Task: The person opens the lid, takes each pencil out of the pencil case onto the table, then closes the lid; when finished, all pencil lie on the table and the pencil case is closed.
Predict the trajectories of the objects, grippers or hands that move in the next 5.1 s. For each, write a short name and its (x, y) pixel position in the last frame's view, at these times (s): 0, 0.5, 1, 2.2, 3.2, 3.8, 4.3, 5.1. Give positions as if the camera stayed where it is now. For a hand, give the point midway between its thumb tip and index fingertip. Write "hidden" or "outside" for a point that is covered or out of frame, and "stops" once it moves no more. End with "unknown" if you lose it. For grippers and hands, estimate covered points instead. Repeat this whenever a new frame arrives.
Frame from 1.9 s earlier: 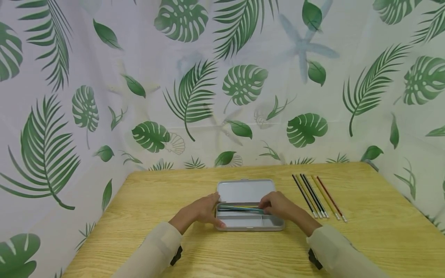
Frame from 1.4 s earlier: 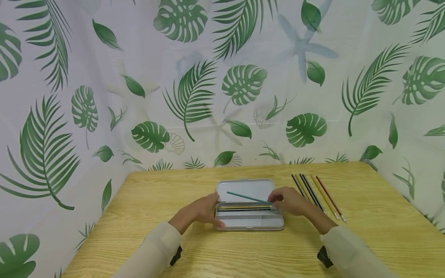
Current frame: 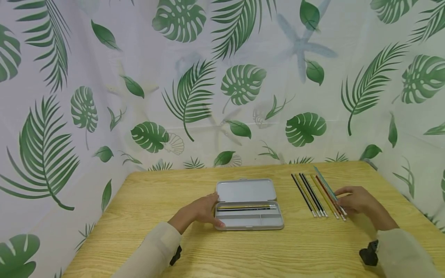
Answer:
dark brown pencil: (245, 209) (245, 209) (245, 209) (245, 210) (244, 202) (265, 184) (295, 182) (338, 189)

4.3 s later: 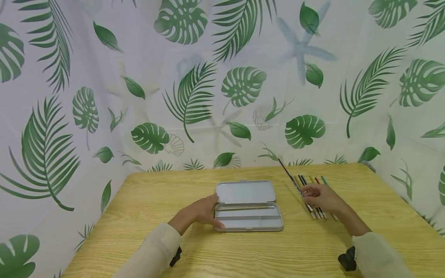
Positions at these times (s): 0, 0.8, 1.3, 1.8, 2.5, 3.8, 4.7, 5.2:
dark brown pencil: (295, 184) (337, 191) stops
yellow pencil: (245, 208) (245, 208) (245, 208) (245, 208) (245, 208) (245, 211) (276, 179) (302, 179)
right hand: (301, 190) (340, 195) unknown

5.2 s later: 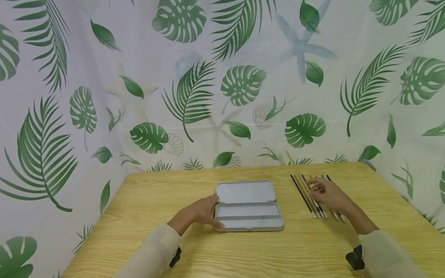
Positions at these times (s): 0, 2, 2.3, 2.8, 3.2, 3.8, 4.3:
yellow pencil: (302, 178) (346, 192) (349, 197) stops
right hand: (307, 183) (332, 190) (295, 186) (275, 191) (276, 189) (279, 193) (280, 199)

